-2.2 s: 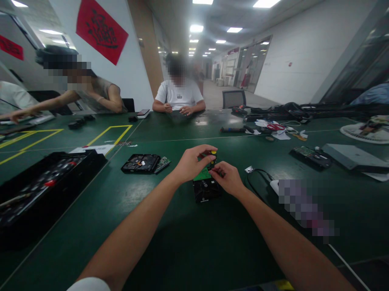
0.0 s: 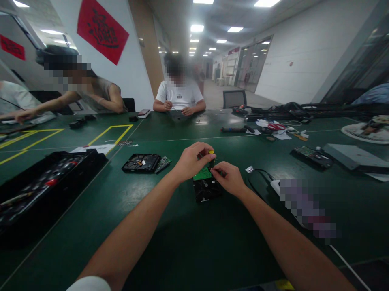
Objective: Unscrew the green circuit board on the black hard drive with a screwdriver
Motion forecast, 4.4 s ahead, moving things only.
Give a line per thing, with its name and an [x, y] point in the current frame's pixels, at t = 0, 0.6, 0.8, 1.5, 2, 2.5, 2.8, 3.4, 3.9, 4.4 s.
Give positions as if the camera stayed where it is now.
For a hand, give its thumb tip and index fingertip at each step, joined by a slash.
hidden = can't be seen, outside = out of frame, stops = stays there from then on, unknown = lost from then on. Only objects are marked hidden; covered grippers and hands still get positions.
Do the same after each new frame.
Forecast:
left hand: [215, 156]/[214, 152] [218, 160]/[221, 152] [213, 155]/[223, 148] [212, 155]/[221, 149] [210, 154]/[220, 149] [212, 156]/[220, 149] [213, 156]/[220, 148] [213, 157]/[219, 146] [214, 158]/[221, 147] [216, 157]/[221, 152]

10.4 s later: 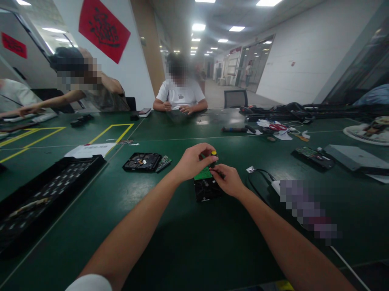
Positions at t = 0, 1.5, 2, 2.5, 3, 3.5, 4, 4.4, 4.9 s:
left hand: [217, 158]/[215, 154] [214, 154]/[223, 153] [212, 155]/[224, 151] [215, 156]/[223, 152] [212, 155]/[223, 150] [217, 158]/[218, 152] [214, 156]/[221, 148] [215, 157]/[221, 151] [217, 159]/[216, 153]

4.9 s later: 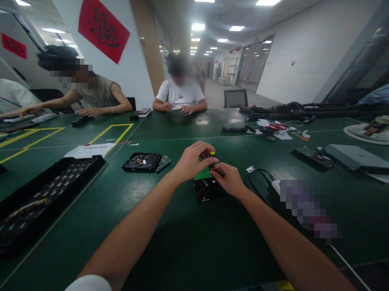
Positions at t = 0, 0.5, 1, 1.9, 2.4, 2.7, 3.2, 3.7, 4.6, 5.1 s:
left hand: [217, 159]/[216, 153] [212, 154]/[220, 150] [211, 154]/[219, 148] [217, 159]/[219, 151] [217, 161]/[222, 151] [216, 159]/[220, 151] [216, 158]/[221, 150] [216, 156]/[220, 151] [216, 158]/[218, 151] [213, 156]/[222, 149]

